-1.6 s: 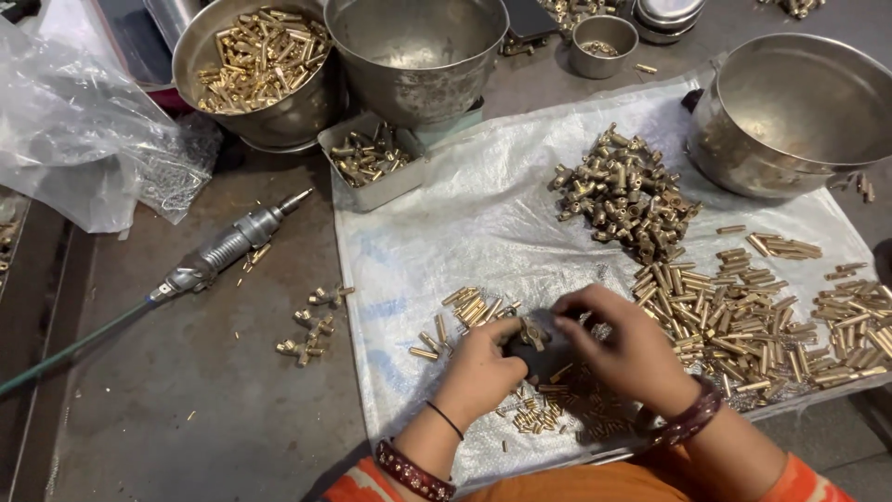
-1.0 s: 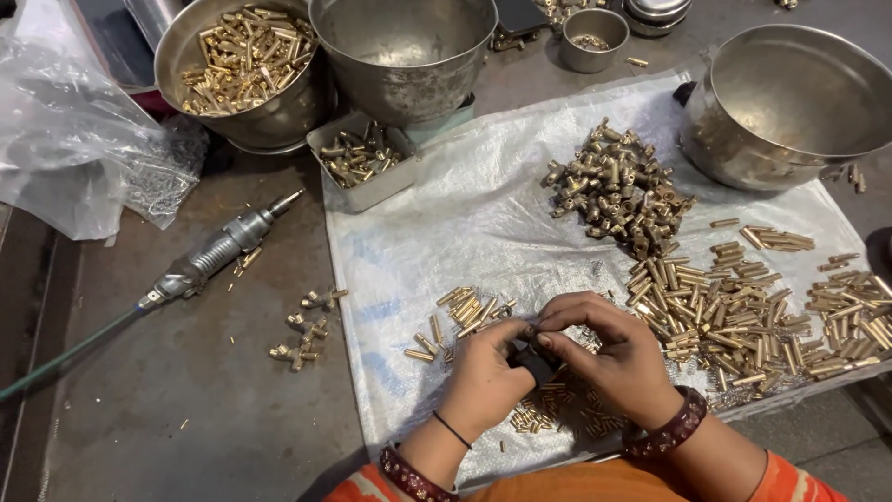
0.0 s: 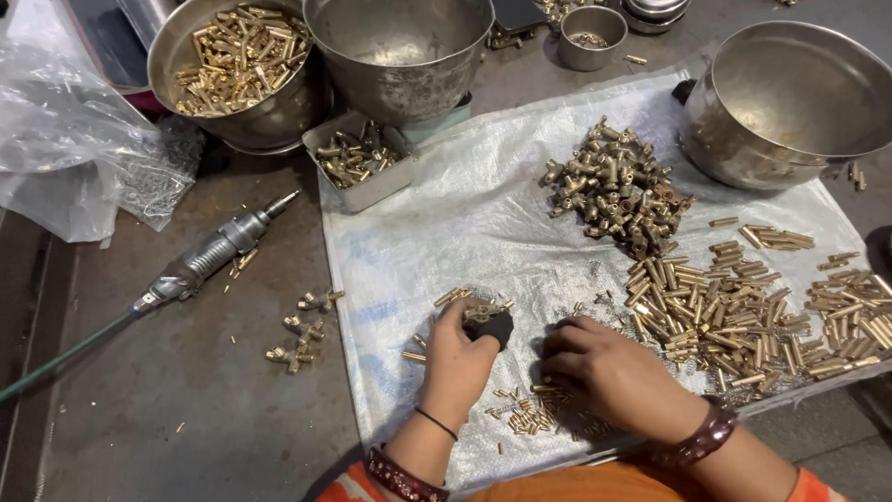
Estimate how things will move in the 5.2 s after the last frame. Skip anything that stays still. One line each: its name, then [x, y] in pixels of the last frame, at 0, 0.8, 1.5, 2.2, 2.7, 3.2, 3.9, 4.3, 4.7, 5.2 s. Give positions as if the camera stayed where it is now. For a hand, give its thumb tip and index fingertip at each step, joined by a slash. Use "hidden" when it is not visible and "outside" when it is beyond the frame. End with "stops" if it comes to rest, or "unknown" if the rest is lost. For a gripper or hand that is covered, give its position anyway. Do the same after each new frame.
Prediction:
brass valve fitting: [482, 312] [532, 349] [504, 370] [502, 345] hidden hidden hidden hidden hidden hidden
brass valve fitting: hidden hidden hidden hidden hidden hidden hidden [489, 326] [517, 335] [523, 334]
left hand: [496, 339]/[495, 311] [532, 381]/[548, 345] [515, 327]/[530, 348] [490, 329]/[515, 344] [497, 336]/[516, 345] [515, 337]/[526, 355] [505, 324]/[517, 312] [517, 334]/[505, 303] [530, 356]/[535, 327] [536, 363]/[537, 328]
right hand: [566, 389]/[545, 363] [563, 332]/[550, 321] [602, 304]/[593, 286] [541, 339]/[537, 321] [526, 361]/[525, 341] [605, 268]/[612, 248] [574, 311]/[563, 282] [598, 318]/[580, 300] [578, 316]/[590, 295] [550, 336]/[545, 320]

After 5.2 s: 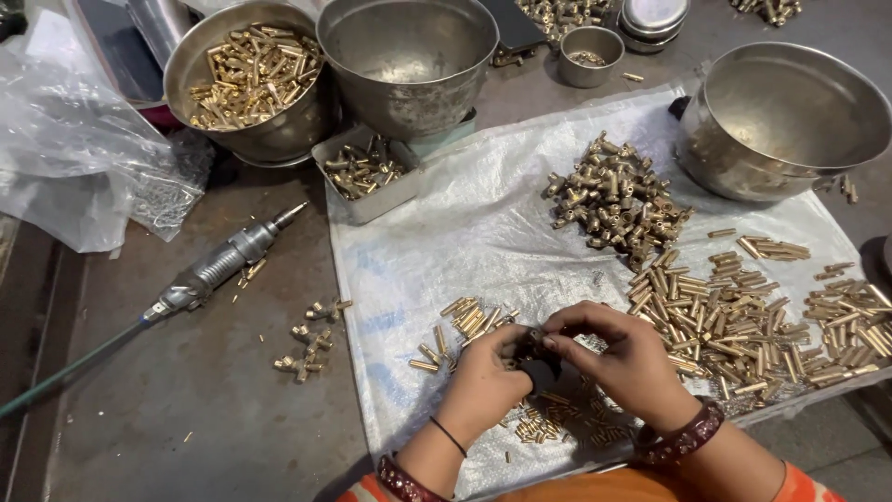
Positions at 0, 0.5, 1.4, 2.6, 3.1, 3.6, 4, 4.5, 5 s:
brass valve fitting: [530, 342] [504, 332] [500, 329] [536, 350] [543, 364] [519, 358] [499, 353] [501, 348] hidden
left hand: [542, 371]/[543, 336] [533, 348]/[525, 330] [521, 346]/[529, 328] [544, 373]/[554, 343] [542, 391]/[558, 360] [540, 362]/[554, 366] [496, 327]/[519, 339] [491, 321]/[515, 344] [502, 340]/[518, 345]
right hand: [557, 344]/[551, 327] [562, 354]/[552, 335] [579, 377]/[565, 359] [584, 343]/[572, 322] [575, 346]/[566, 333] [567, 369]/[559, 322] [545, 405]/[533, 387] [539, 368]/[537, 348] [529, 362]/[530, 342]

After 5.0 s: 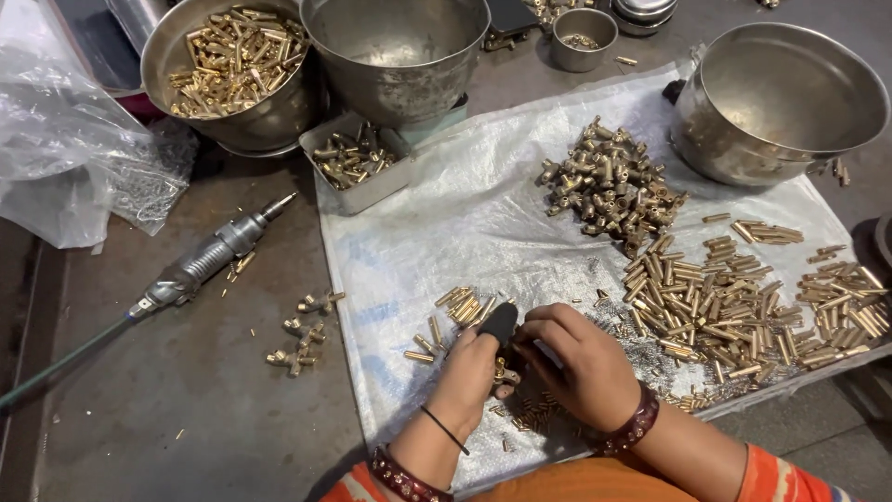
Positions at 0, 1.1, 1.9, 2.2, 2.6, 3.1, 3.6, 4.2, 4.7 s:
brass valve fitting: hidden hidden [500, 320] [460, 303] [510, 323] [459, 298] [476, 316] [503, 335] [479, 336]
bunch of brass pins: [457, 312] [523, 275] [556, 332] stops
left hand: [497, 330]/[514, 335] [423, 295]/[440, 291] [510, 343]/[500, 303] [484, 315]/[481, 298] [515, 347]/[516, 317] [475, 321]/[477, 288] [481, 339]/[482, 309] [509, 359]/[518, 336] [479, 311]/[496, 325]
right hand: [525, 352]/[526, 332] [523, 304]/[523, 285] [589, 280]/[586, 261] [587, 298]/[582, 280] [539, 319]/[533, 300] [510, 312]/[503, 291] [517, 300]/[513, 287] [518, 330]/[515, 318] [522, 312]/[510, 295]

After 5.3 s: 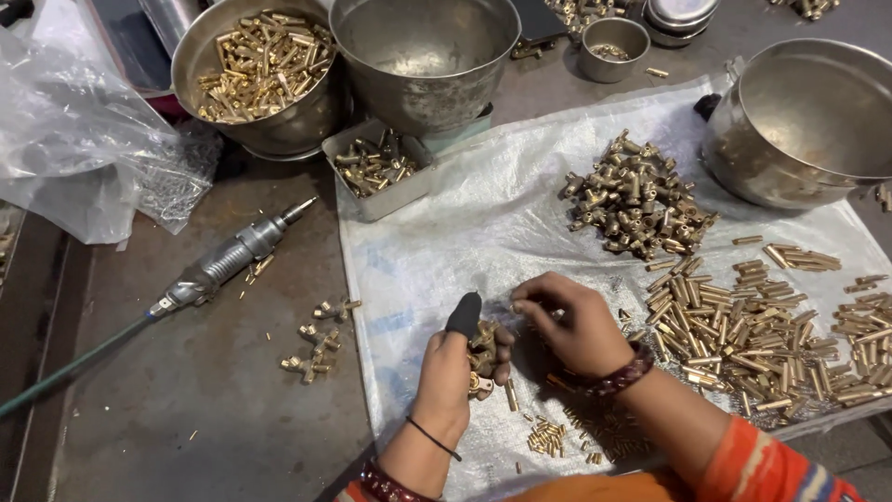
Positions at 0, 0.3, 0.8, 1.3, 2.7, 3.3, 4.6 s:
brass valve fitting: [484, 342] [485, 338] [491, 356] [423, 307] hidden hidden hidden
brass valve fitting: hidden hidden hidden hidden [400, 305] [523, 353] [516, 351]
left hand: [473, 307]/[503, 337] [466, 316]/[496, 326] [481, 320]/[495, 330] [401, 288]/[428, 289] [419, 320]/[421, 292] [523, 375]/[532, 338] [524, 373]/[528, 350]
right hand: [521, 316]/[517, 303] [515, 340]/[513, 324] [513, 351]/[516, 334] [517, 424]/[514, 409] outside [569, 357]/[559, 344] [568, 327]/[569, 311]

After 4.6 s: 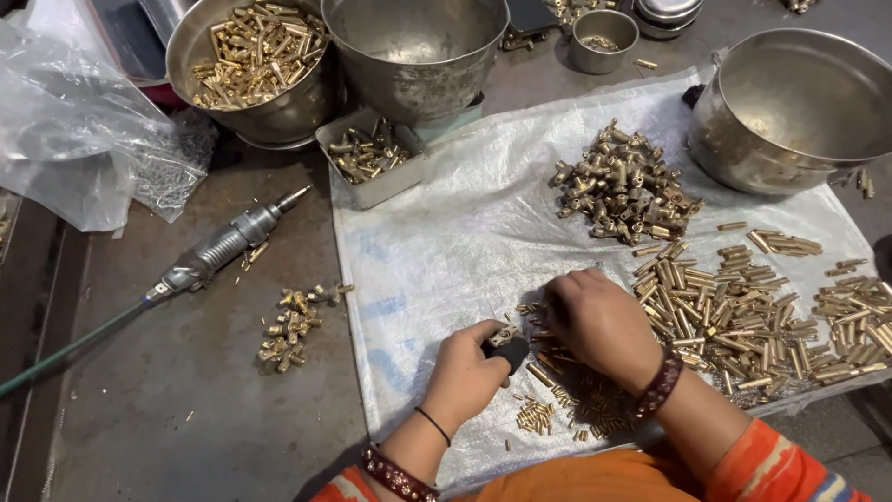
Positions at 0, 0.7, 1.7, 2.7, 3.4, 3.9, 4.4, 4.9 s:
brass valve fitting: [503, 336] [516, 344] hidden [485, 345] [494, 355] [488, 340] [497, 350] [492, 343]
left hand: [511, 357]/[515, 335] [511, 373]/[523, 336] [524, 352]/[541, 352] [473, 317]/[498, 342] [484, 334]/[501, 341] [478, 313]/[493, 322] [489, 320]/[509, 343] [482, 315]/[496, 332]
right hand: [552, 312]/[554, 297] [547, 316]/[531, 302] [534, 346]/[520, 324] [512, 326]/[508, 309] [506, 357]/[509, 336] [500, 356]/[509, 327] [515, 344]/[514, 332] [508, 345]/[509, 329]

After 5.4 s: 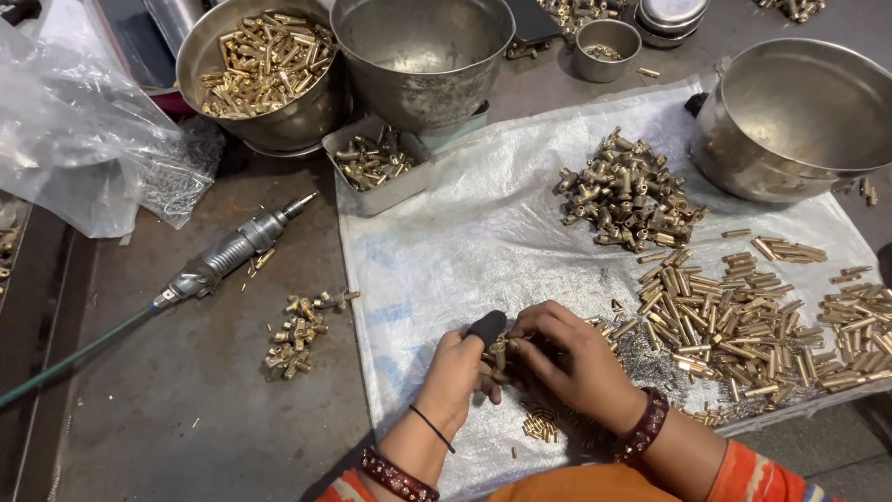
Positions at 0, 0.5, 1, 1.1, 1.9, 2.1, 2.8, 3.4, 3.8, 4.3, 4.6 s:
brass valve fitting: hidden hidden hidden hidden hidden hidden [493, 342] [509, 352] [512, 347] [518, 340] [516, 340]
left hand: [490, 324]/[507, 343] [493, 338]/[510, 346] [493, 329]/[503, 357] [487, 337]/[511, 349] [499, 339]/[512, 334] [502, 348]/[517, 339] [500, 363]/[509, 328] [499, 343]/[520, 342] [508, 354]/[523, 354] [525, 359]/[533, 354] [522, 362]/[530, 350]
right hand: [517, 351]/[518, 334] [515, 361]/[518, 345] [634, 239]/[643, 219] [638, 240]/[647, 221] [635, 244]/[646, 228] [641, 244]/[656, 237] [606, 287]/[612, 272] [572, 315]/[571, 288] [558, 331]/[546, 316] [554, 362]/[545, 337] [549, 361]/[543, 337]

